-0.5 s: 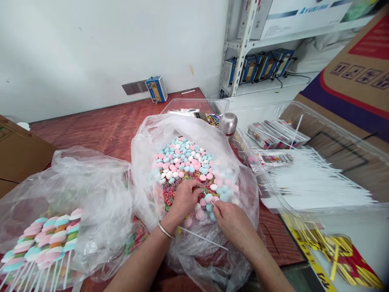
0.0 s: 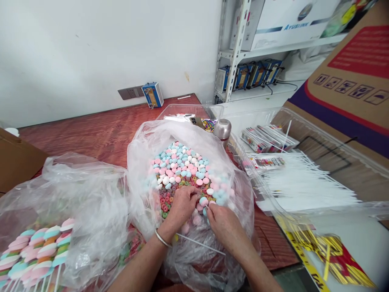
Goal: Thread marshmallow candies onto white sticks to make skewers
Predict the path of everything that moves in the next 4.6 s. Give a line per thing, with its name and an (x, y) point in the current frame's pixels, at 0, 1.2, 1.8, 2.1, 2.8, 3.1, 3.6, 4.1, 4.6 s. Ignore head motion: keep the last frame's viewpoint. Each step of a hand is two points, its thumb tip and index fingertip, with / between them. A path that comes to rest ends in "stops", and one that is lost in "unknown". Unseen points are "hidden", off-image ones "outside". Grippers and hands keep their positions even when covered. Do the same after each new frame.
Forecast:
white stick with pink-and-blue marshmallow: (205, 203) (210, 201) (203, 207) (203, 212) (202, 199) (203, 197) (204, 198) (198, 196) (196, 213)
green ring candy: hidden hidden hidden hidden hidden hidden hidden (195, 190) (193, 206)
left hand: (197, 194)/(202, 197) (204, 190)/(205, 190) (198, 199)/(199, 196) (198, 203)/(205, 201) (179, 179)/(178, 181) (177, 172)/(178, 174) (179, 173)/(182, 168) (194, 198)/(193, 190) (191, 198)/(185, 188)
right hand: (210, 207)/(208, 216) (213, 209)/(212, 221) (207, 219)/(202, 210) (209, 226)/(205, 226) (201, 203)/(203, 210) (204, 200)/(205, 209) (205, 201)/(204, 210) (198, 202)/(197, 210) (199, 221)/(199, 234)

